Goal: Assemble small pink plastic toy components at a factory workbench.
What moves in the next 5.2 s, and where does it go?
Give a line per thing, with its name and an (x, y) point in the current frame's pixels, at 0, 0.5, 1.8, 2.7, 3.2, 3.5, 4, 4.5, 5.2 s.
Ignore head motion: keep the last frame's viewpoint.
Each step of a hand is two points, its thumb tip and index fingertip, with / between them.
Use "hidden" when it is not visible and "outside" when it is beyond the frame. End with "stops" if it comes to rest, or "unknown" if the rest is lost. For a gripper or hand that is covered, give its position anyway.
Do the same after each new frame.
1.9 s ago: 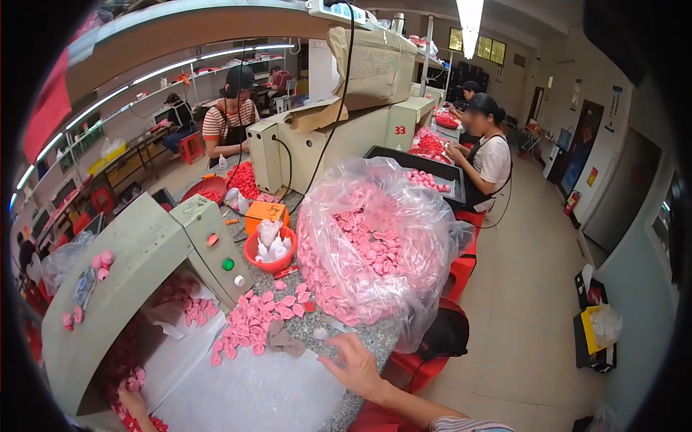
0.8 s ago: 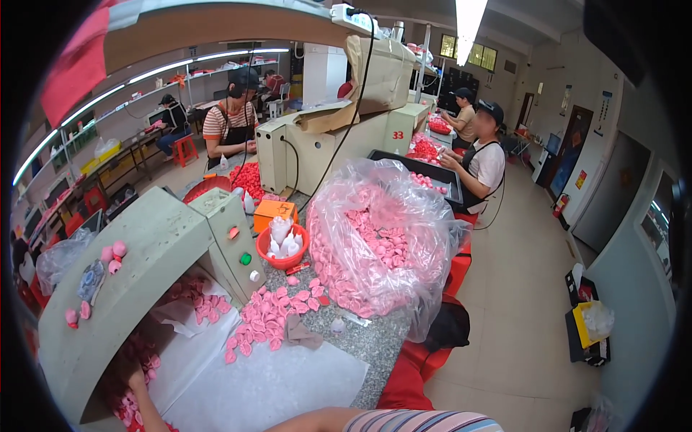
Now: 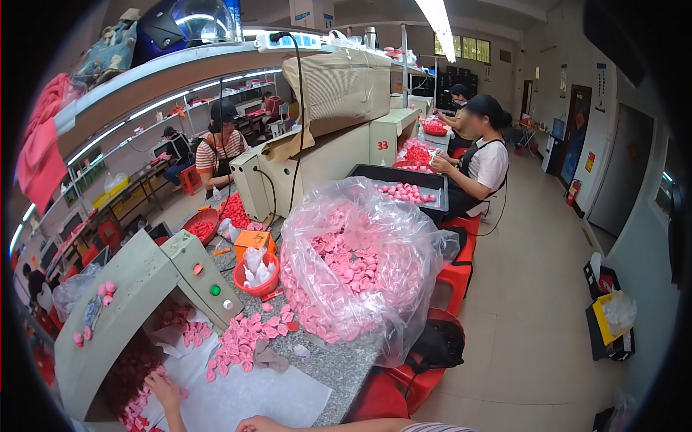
pink plastic toy shell: hidden hidden outside outside (243, 430) outside (261, 426) stops
small red plastic piece: hidden hidden (277, 401) outside (251, 424) (255, 427) (268, 421) (266, 425) (259, 425)
left hand: (164, 379)/(158, 374) (188, 394)/(180, 389) outside/(235, 422) outside/(235, 421) (247, 431)/(242, 426) outside/(247, 431) (261, 430)/(254, 425) outside (256, 431)/(251, 429)
right hand: outside (257, 428)/(259, 431) (280, 405)/(274, 398) (246, 431)/(232, 426) outside/(248, 424) outside/(249, 424) outside/(266, 420) outside/(261, 427) (264, 431)/(263, 423)

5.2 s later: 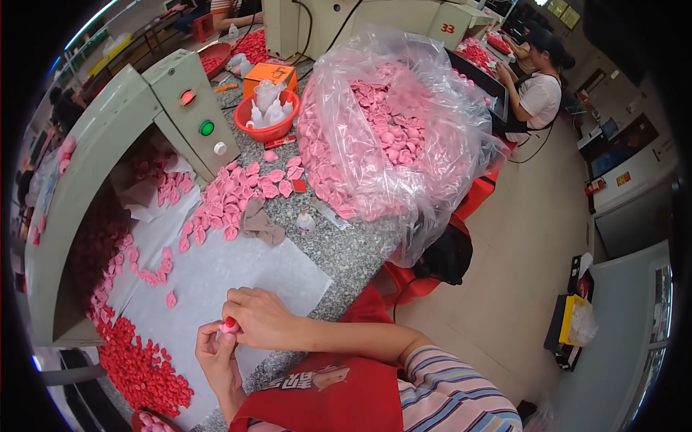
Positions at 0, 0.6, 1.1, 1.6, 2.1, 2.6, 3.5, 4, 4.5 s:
pink plastic toy shell: (227, 328) (223, 328) (182, 288) (182, 294) stops
small red plastic piece: (230, 322) (231, 324) (186, 294) (183, 301) stops
pink plastic toy shell: hidden hidden hidden hidden (137, 339) (159, 344) (175, 345) (182, 356) (191, 358)
small red plastic piece: hidden hidden hidden hidden hidden (157, 329) (179, 341) (186, 352) (192, 353)
left hand: (226, 331)/(220, 326) (231, 327)/(223, 324) (164, 294)/(155, 292) (141, 265)/(133, 259) (132, 352)/(128, 329) (162, 354)/(147, 334) (181, 355)/(169, 345) (185, 359)/(177, 355) (194, 360)/(186, 359)
right hand: (235, 331)/(236, 320) (236, 324)/(231, 318) (197, 288)/(186, 278) (181, 344)/(167, 336) (169, 338)/(164, 331) (157, 331)/(150, 324) (191, 355)/(174, 339) (193, 362)/(177, 346) (196, 355)/(185, 348)

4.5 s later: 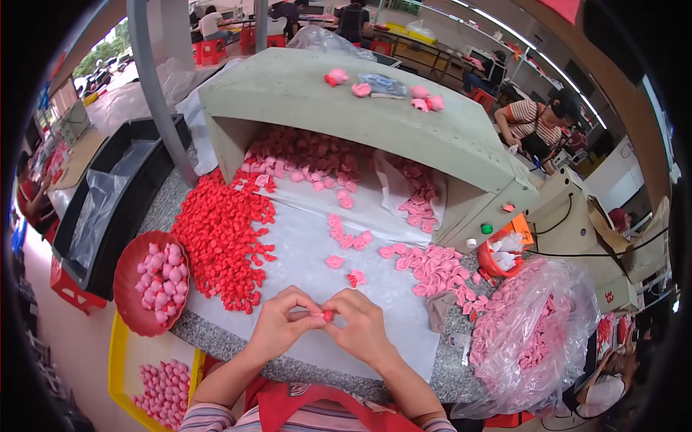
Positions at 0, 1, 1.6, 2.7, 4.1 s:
pink plastic toy shell: (321, 315) (325, 310) hidden hidden (334, 272)
small red plastic piece: (329, 315) (340, 309) (349, 294) hidden (326, 279)
pink plastic toy shell: (334, 261) (334, 261) (334, 261) (269, 278) (311, 300)
small red plastic piece: hidden hidden hidden (290, 276) (318, 300)
left hand: (323, 320)/(319, 312) (323, 314)/(326, 302) (337, 291)/(336, 279) (256, 283)/(264, 265) (309, 304)/(308, 298)
right hand: (323, 317)/(331, 307) (324, 320)/(334, 303) (337, 303)/(343, 294) (304, 275)/(295, 267) (312, 316)/(315, 300)

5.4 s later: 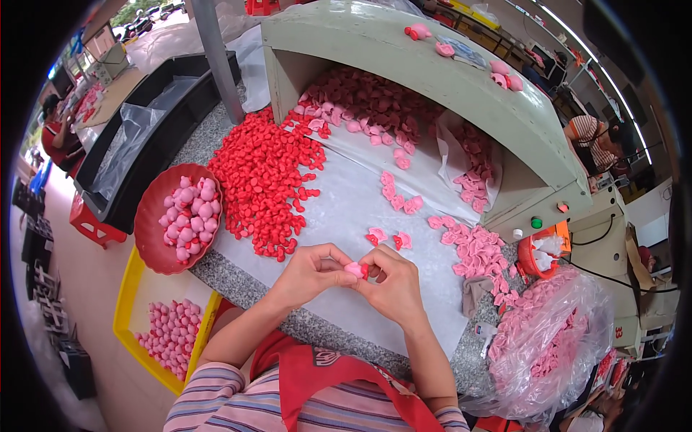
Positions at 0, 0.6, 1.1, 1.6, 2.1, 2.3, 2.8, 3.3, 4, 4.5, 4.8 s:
small red plastic piece: (364, 271) (361, 219) (360, 242) stops
pink plastic toy shell: hidden hidden hidden (398, 204) (385, 228) (383, 231) (387, 251) (377, 256) (376, 252) (368, 259) (373, 248)
small red plastic piece: hidden hidden hidden (421, 231) (390, 235) (392, 242) (394, 258) (383, 265) (380, 255) (376, 264) (381, 256)
left hand: (351, 273)/(352, 264) (341, 238)/(335, 210) (320, 196)/(318, 181) (395, 205)/(393, 196) (376, 234)/(381, 217) (378, 244)/(386, 221) (378, 263)/(383, 245) (371, 259)/(374, 249) (367, 253)/(370, 244) (365, 263)/(363, 253) (370, 248)/(369, 238)
right hand: (347, 277)/(366, 269) (359, 231)/(366, 224) (321, 196)/(325, 189) (419, 234)/(419, 223) (389, 239)/(392, 229) (388, 250)/(395, 236) (377, 268)/(389, 249) (370, 265)/(386, 257) (366, 261)/(384, 254) (360, 264)/(376, 258) (368, 252)/(380, 245)

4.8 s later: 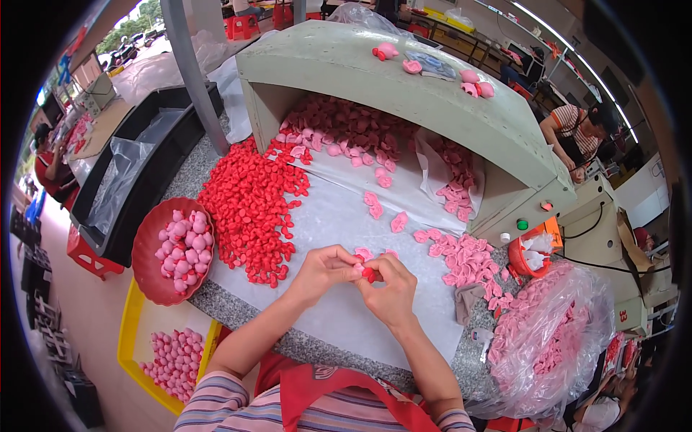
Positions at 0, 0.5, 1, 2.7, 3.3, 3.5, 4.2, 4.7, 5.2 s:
pink plastic toy shell: (359, 269) (358, 261) (358, 254) stops
small red plastic piece: (370, 274) (371, 233) hidden hidden hidden (355, 263) stops
pink plastic toy shell: hidden hidden (287, 216) (339, 264) (360, 256) (344, 214) (344, 217) stops
small red plastic piece: hidden hidden hidden (351, 264) (369, 259) (352, 215) (352, 219) stops
pink plastic toy shell: hidden hidden (377, 215) (377, 215) (377, 215) (377, 215) (304, 229) (246, 241) (293, 232)
left hand: (357, 268)/(356, 259) (370, 203)/(374, 190) (286, 214)/(289, 204) (344, 267)/(338, 260) (359, 259)/(355, 251) (349, 224)/(345, 219) (378, 210)/(377, 201) (247, 236)/(259, 228) (294, 242)/(299, 223)
right hand: (356, 272)/(367, 264) (364, 240)/(368, 229) (301, 204)/(308, 197) (339, 274)/(350, 261) (359, 262)/(368, 253) (371, 254)/(384, 234) (358, 266)/(361, 255) (290, 205)/(294, 201) (332, 248)/(328, 229)

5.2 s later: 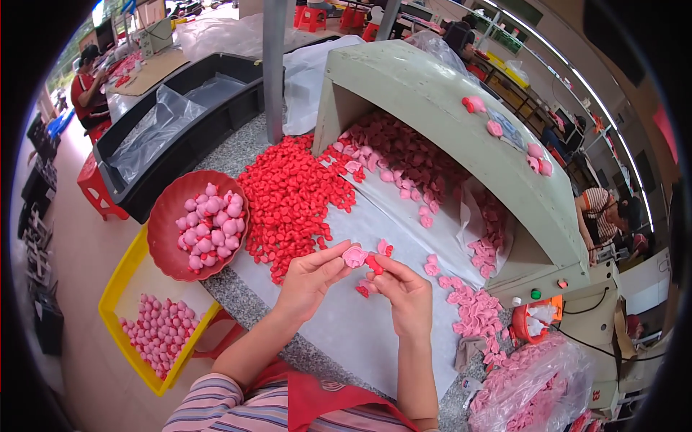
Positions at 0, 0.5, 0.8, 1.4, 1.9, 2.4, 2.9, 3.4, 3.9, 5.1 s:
pink plastic toy shell: (354, 256) (364, 276) (362, 281) (380, 305) (380, 320) (383, 302) (421, 258) (404, 256) stops
small red plastic piece: (373, 262) (377, 286) (372, 292) (383, 315) (388, 313) (393, 310) (427, 260) (399, 259) stops
pink plastic toy shell: hidden hidden hidden hidden hidden hidden (427, 221) (398, 209) (318, 253) (358, 273)
left hand: (338, 261)/(346, 242) (356, 283)/(361, 265) (360, 284)/(361, 270) (383, 303)/(383, 294) (384, 305)/(384, 297) (373, 303)/(373, 294) (407, 229)/(405, 213) (402, 216)/(401, 209) (303, 252)/(317, 239) (354, 276)/(357, 262)
right hand: (375, 277)/(375, 258) (371, 291)/(377, 274) (371, 293)/(377, 275) (378, 303)/(390, 294) (376, 304)/(391, 290) (373, 301)/(384, 299) (406, 264)/(411, 255) (413, 265)/(413, 253) (343, 210)/(347, 203) (357, 292)/(369, 272)

